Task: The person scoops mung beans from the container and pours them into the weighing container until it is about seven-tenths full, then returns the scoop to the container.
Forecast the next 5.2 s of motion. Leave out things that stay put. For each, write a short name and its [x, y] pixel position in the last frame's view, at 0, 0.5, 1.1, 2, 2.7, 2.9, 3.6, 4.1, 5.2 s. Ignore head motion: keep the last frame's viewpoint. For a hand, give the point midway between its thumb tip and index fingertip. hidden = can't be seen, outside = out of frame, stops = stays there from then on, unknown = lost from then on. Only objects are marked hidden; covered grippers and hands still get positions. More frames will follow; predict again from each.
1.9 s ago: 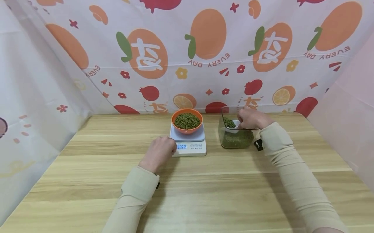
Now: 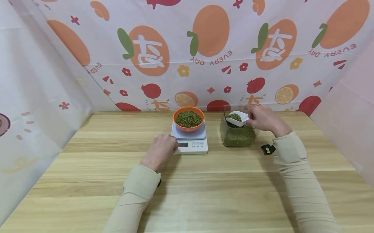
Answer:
white plastic scoop: [237, 118] [238, 116] [238, 113] [233, 107] [222, 104] [215, 104] [206, 108] [202, 110] [201, 107]
right hand: [238, 123] [240, 122] [241, 119] [235, 114] [225, 110] [218, 110] [208, 112] [204, 112] [200, 107]

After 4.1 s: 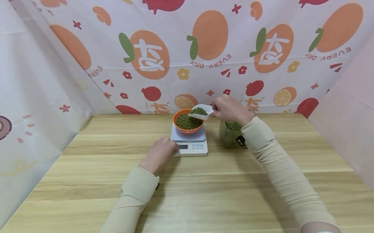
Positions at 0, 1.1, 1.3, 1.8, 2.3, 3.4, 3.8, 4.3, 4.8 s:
white plastic scoop: [202, 112] [201, 109] [201, 109] [201, 107] [201, 106] [198, 104] [202, 102] [220, 98] [233, 98]
right hand: [204, 114] [200, 109] [201, 106] [201, 103] [203, 101] [199, 99] [202, 99] [224, 99] [237, 101]

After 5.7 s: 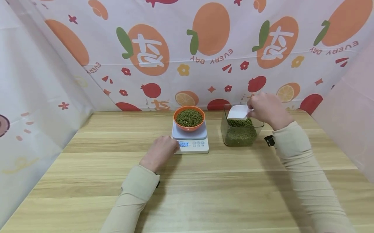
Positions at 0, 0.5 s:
right hand: [241, 114] [236, 121]

